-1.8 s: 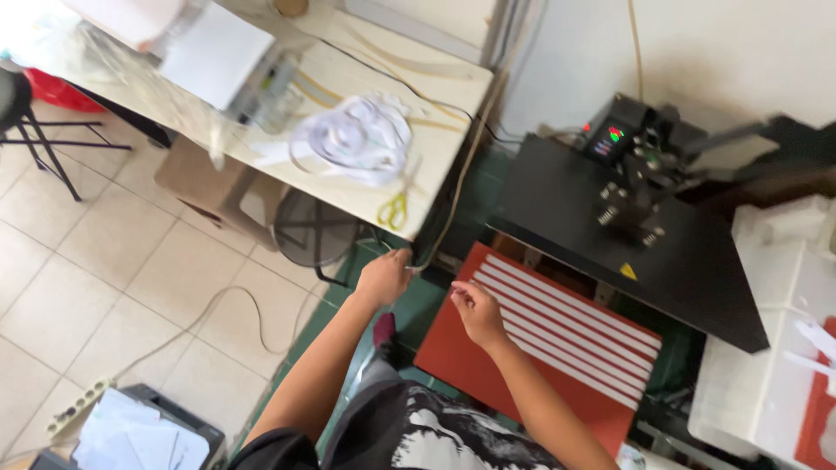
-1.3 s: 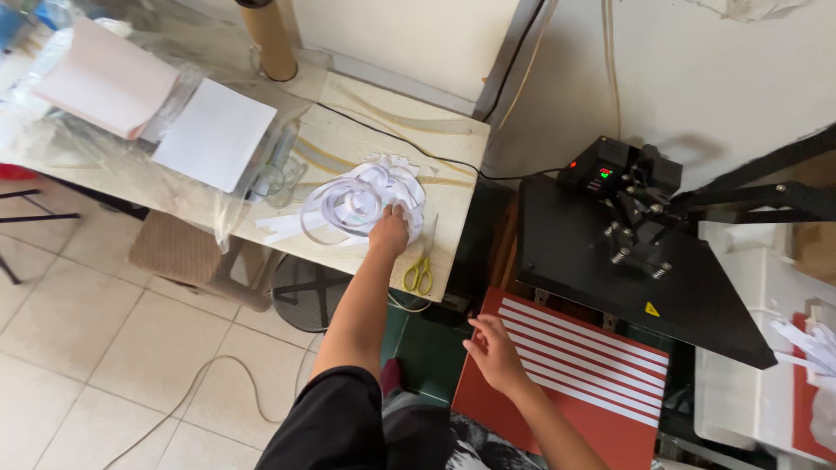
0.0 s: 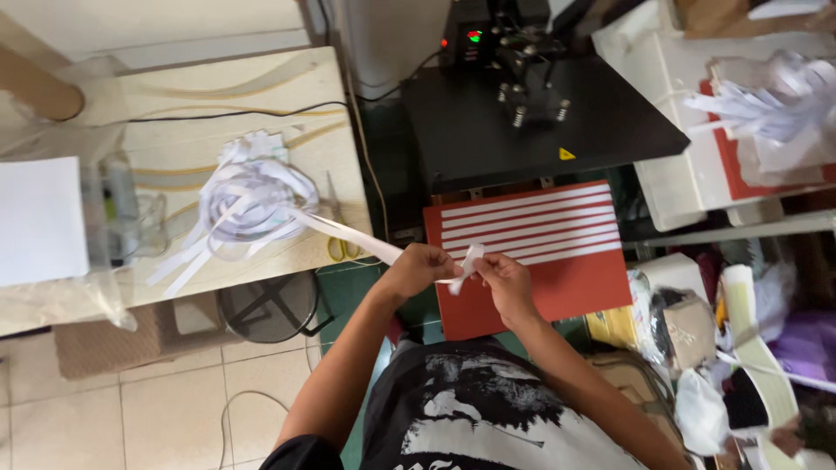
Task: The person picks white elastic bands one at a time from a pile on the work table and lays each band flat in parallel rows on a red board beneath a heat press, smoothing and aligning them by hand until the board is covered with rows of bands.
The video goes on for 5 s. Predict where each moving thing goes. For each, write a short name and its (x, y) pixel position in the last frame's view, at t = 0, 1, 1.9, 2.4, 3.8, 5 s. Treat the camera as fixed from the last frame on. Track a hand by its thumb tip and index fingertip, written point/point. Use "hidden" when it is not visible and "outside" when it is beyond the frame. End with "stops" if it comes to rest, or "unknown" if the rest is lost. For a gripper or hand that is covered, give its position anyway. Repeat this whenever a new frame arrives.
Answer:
white elastic band: (425, 265) (612, 271) (548, 301) (516, 304) (532, 276) (541, 268)
white elastic band: (379, 248) (503, 285) (493, 312) (407, 305) (436, 289) (451, 285)
left hand: (459, 270)/(452, 274) (595, 298)/(579, 284) (494, 326)/(490, 327) (383, 349)/(385, 355) (443, 288)/(432, 299) (441, 304)/(444, 307)
right hand: (477, 260)/(472, 261) (674, 241)/(665, 235) (572, 269)/(552, 275) (574, 278)/(568, 284) (607, 253)/(611, 261) (573, 283)/(574, 294)

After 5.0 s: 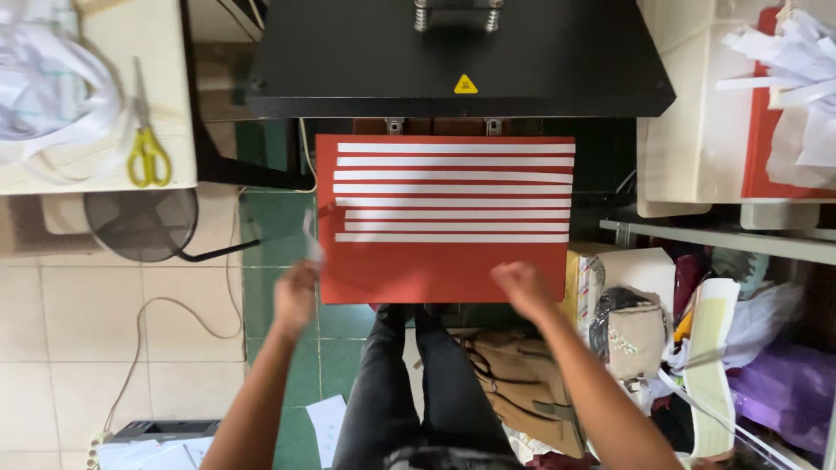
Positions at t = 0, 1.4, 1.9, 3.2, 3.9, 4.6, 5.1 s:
white elastic band: (311, 242) (462, 264) (453, 254) (451, 252) (444, 246) stops
white elastic band: hidden hidden hidden hidden hidden (13, 154) outside
left hand: (310, 260)/(320, 263) (366, 264)/(364, 259) (342, 250)/(337, 249) (338, 245)/(329, 251) (336, 330)/(334, 318) (61, 172)/(54, 167) (12, 145)/outside
right hand: (489, 264)/(491, 277) (570, 248)/(573, 249) (565, 241)/(564, 249) (563, 238)/(567, 241) (461, 303)/(478, 265) (133, 240)/(144, 201) (86, 197)/(114, 156)

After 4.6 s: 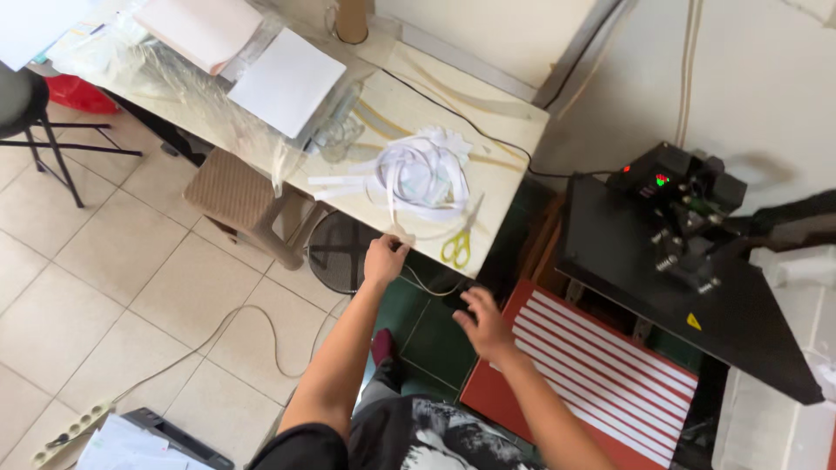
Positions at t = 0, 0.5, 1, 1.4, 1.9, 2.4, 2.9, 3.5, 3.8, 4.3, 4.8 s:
white elastic band: (393, 215) (432, 201) (588, 289) (587, 408) (574, 440) outside outside outside outside (570, 441) (565, 432)
left hand: (412, 240)/(402, 232) (459, 235)/(459, 216) (420, 287)/(422, 285) (478, 351)/(473, 355) (557, 464)/(553, 464) outside outside (545, 462)/(544, 462) (535, 451)/(531, 456) (479, 387)/(469, 387) (483, 378)/(474, 377)
right hand: (449, 307)/(458, 285) (468, 278)/(480, 260) (720, 288)/(719, 274) (736, 463)/(731, 458) outside/(584, 464) outside outside outside (583, 450)/(573, 451) (610, 454)/(606, 455) outside

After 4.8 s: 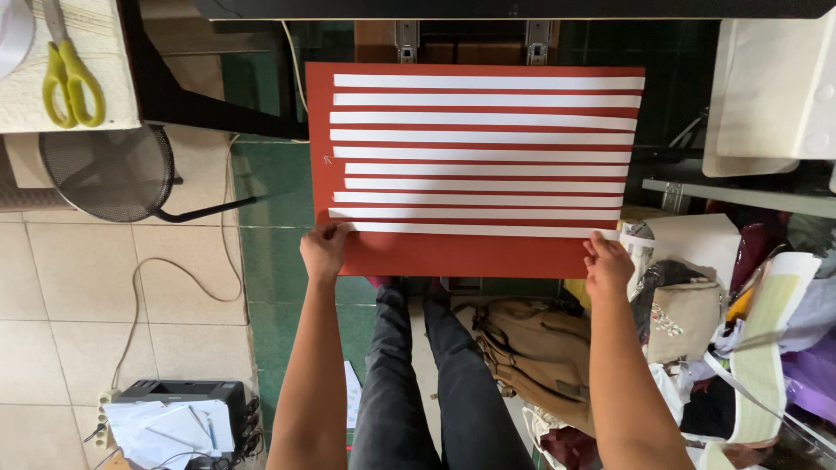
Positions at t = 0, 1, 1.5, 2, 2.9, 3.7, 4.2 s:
left hand: (349, 220)/(343, 224) (346, 220)/(337, 224) (346, 218)/(338, 223) (344, 217)/(335, 222) (268, 240)/(264, 224) outside outside
right hand: (593, 223)/(596, 224) (606, 220)/(611, 224) (606, 219)/(609, 225) (605, 215)/(611, 226) (400, 225)/(413, 187) (330, 223)/(354, 203) (110, 118)/(137, 99)

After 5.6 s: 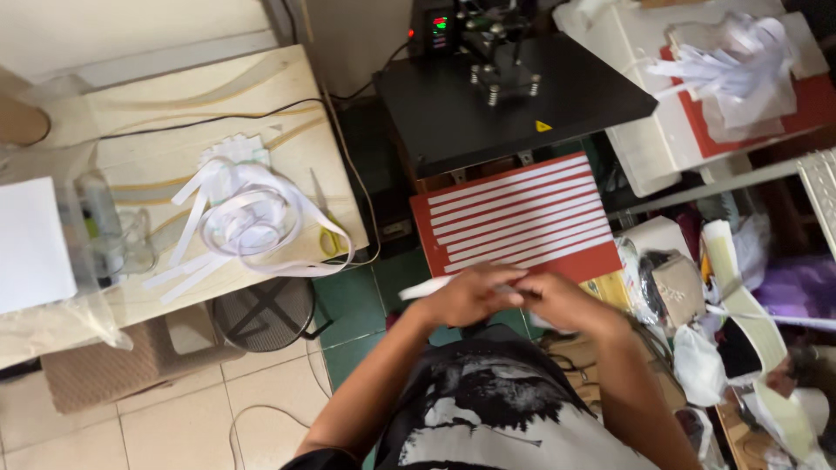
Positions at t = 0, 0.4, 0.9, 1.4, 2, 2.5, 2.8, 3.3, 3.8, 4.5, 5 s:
white elastic band: (438, 285) (595, 279) (742, 235) (570, 268) (545, 262) stops
left hand: (505, 289)/(507, 265) (473, 282)/(471, 286) (584, 288)/(582, 283) (496, 299)/(490, 301) (457, 300)/(447, 302) (461, 291)/(454, 297) (462, 297)/(454, 297) (454, 301)/(446, 308) (453, 301)/(445, 308) (450, 302)/(441, 308) (462, 319)/(442, 300)
right hand: (525, 299)/(522, 300) (665, 262)/(670, 264) (695, 258)/(702, 252) (565, 260)/(556, 262) (593, 248)/(595, 252) (592, 250)/(594, 254) (592, 253)/(593, 252) (596, 250)/(598, 256) (597, 248)/(598, 254) (598, 247)/(610, 252) (589, 262)/(620, 238)

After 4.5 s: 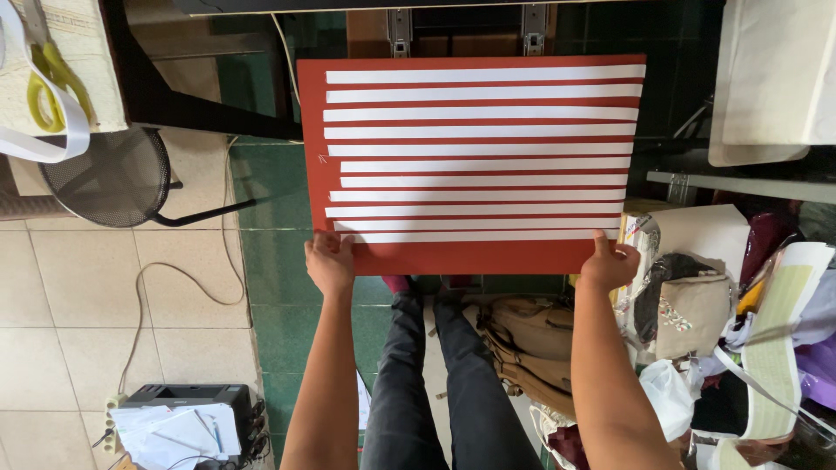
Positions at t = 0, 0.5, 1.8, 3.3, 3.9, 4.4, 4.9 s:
white elastic band: hidden hidden (62, 116) outside outside outside (351, 206)
left hand: (352, 233)/(338, 237) (351, 264)/(333, 230) (118, 106)/(137, 98) outside outside outside outside
right hand: (602, 222)/(616, 236) (574, 242)/(639, 223) (284, 243)/(303, 204) outside outside (570, 22)/(585, 10) (789, 309)/(835, 319)

